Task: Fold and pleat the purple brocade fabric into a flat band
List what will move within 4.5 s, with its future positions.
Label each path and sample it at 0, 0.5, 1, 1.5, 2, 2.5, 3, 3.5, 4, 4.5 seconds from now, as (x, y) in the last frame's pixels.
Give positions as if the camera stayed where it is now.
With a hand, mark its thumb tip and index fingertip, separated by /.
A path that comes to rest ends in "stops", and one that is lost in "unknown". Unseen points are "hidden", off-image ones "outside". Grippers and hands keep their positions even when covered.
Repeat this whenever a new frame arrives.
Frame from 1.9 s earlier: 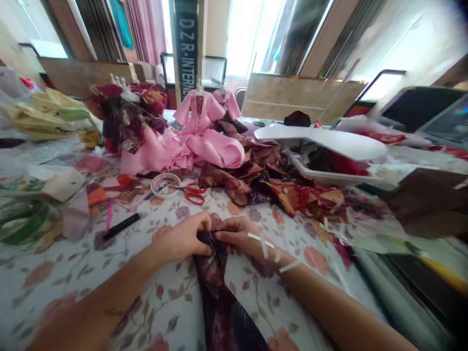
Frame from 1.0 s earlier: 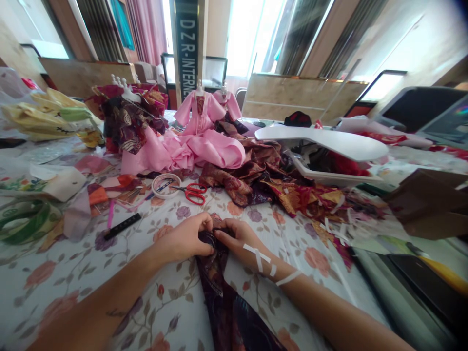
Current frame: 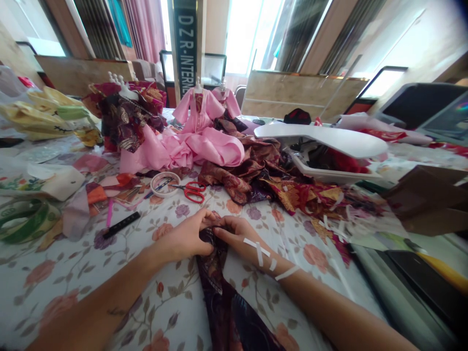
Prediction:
purple brocade fabric strip: (221, 297) (223, 297) (225, 295) (227, 294) (230, 293) (230, 294) (230, 294) (234, 293) (238, 292) (238, 294)
left hand: (210, 250)/(216, 224) (211, 250)/(219, 225) (211, 245)/(217, 221) (213, 245)/(219, 220) (213, 241)/(217, 218) (215, 244)/(220, 219) (217, 244)/(220, 220) (225, 237)/(219, 225) (224, 230)/(222, 231) (222, 226)/(217, 238)
right hand: (213, 229)/(211, 231) (215, 235)/(213, 233) (213, 232)/(210, 231) (219, 246)/(211, 227) (218, 242)/(213, 233) (222, 245)/(223, 243) (223, 243)/(222, 242) (221, 241)/(224, 241) (221, 245)/(219, 238) (217, 247)/(214, 239)

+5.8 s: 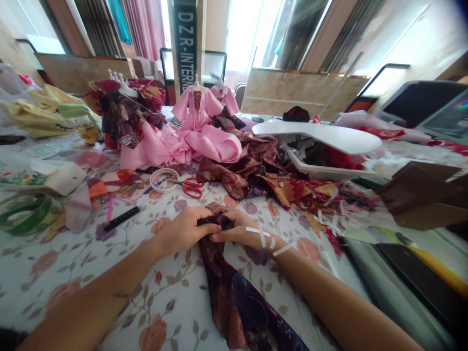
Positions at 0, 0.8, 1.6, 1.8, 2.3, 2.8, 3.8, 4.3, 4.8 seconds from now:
purple brocade fabric strip: (230, 283) (230, 283) (231, 281) (241, 272) (224, 224) (220, 217) (220, 213) (226, 208) (232, 225)
left hand: (220, 225)/(216, 231) (222, 222)/(216, 230) (223, 224)/(219, 224) (218, 224)/(212, 221) (209, 207)/(205, 203) (197, 204)/(195, 187) (191, 208)/(198, 202) (196, 201)/(198, 181) (195, 219)/(208, 206)
right hand: (212, 238)/(212, 235) (210, 243)/(212, 235) (210, 244)/(210, 234) (214, 241)/(210, 214) (263, 210)/(259, 210) (266, 213)/(271, 224) (283, 203)/(279, 195) (290, 200)/(286, 193) (277, 205)/(275, 205)

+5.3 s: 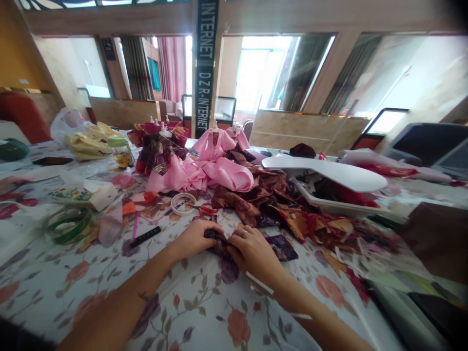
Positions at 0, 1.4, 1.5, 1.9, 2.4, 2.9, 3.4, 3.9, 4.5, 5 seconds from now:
purple brocade fabric strip: (245, 249) (242, 247) (243, 245) (236, 248) (246, 251) (248, 241) (249, 238) stops
left hand: (216, 242)/(225, 233) (215, 239)/(221, 226) (215, 238)/(221, 224) (218, 239)/(226, 225) (216, 241)/(225, 226) (215, 237)/(222, 221) (214, 236)/(220, 219) (216, 237)/(217, 217) stops
right hand: (231, 242)/(229, 245) (229, 242)/(226, 242) (228, 241)/(227, 242) (243, 246)/(237, 244) (232, 245)/(229, 241) (229, 240)/(228, 241) (225, 239)/(227, 245) stops

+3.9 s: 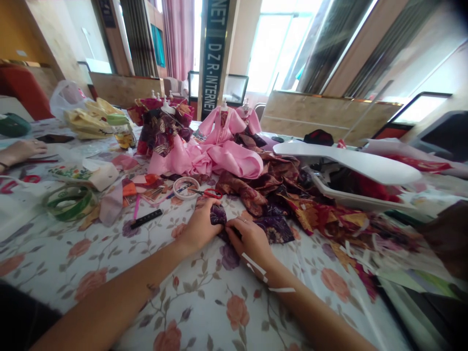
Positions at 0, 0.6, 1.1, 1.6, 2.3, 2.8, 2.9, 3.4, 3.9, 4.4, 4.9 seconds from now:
purple brocade fabric strip: (254, 227) (253, 226) (252, 225) (252, 225) (251, 226) (251, 226) (251, 226) (250, 223) (252, 224) (253, 223) (239, 235)
right hand: (229, 227)/(225, 230) (227, 230)/(224, 229) (228, 228)/(224, 229) (227, 231)/(222, 229) (226, 231)/(219, 222) (226, 233)/(219, 226) (226, 234)/(219, 227) (221, 244)/(218, 236) (219, 242)/(219, 237) (223, 244)/(220, 239) (262, 211)/(256, 209)

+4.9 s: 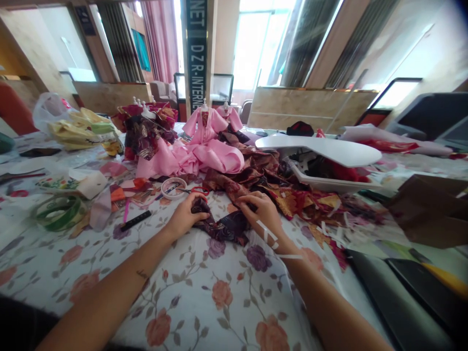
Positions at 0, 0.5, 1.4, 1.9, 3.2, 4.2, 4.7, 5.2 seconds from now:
purple brocade fabric strip: (223, 226) (223, 226) (229, 221) (234, 206) (229, 234) (230, 245) (225, 245) (224, 235)
left hand: (208, 214)/(207, 200) (208, 211)/(207, 197) (204, 210)/(207, 194) (190, 192)/(194, 196) (181, 251)/(199, 238) (212, 208)/(216, 197) (203, 201)/(202, 195) (202, 232)/(205, 197)
right hand: (242, 202)/(237, 201) (230, 223)/(230, 223) (256, 201)/(257, 202) (272, 200)/(273, 191) (271, 246)/(273, 219) (231, 218)/(223, 201) (212, 233)/(216, 229) (225, 229)/(225, 231)

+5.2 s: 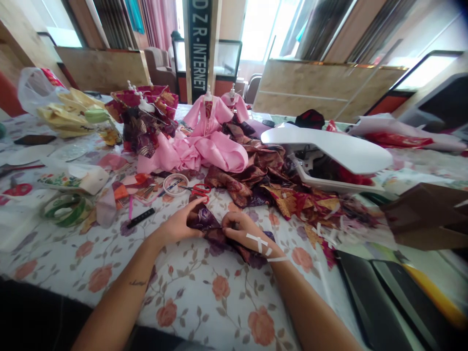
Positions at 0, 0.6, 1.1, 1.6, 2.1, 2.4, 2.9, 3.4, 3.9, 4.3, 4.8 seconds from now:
purple brocade fabric strip: (225, 237) (227, 228) (226, 227) (227, 229) (231, 237) (230, 238) (235, 238) (236, 236) (236, 236) (229, 242) (220, 241)
left hand: (205, 235)/(207, 198) (199, 210)/(202, 209) (196, 205)/(197, 211) (193, 216)/(193, 214) (200, 209)/(198, 210) (200, 208)/(201, 210) (201, 208)/(202, 212) (207, 224)/(206, 204) (207, 229)/(206, 213) (199, 247)/(206, 234) (197, 242)/(204, 230)
right hand: (226, 230)/(226, 233) (225, 220)/(228, 223) (227, 212)/(229, 218) (230, 215)/(232, 219) (207, 228)/(205, 226) (211, 228)/(209, 225) (210, 224)/(209, 227) (211, 223)/(211, 230) (209, 228)/(211, 234) (240, 215)/(236, 215) (243, 238)/(231, 233)

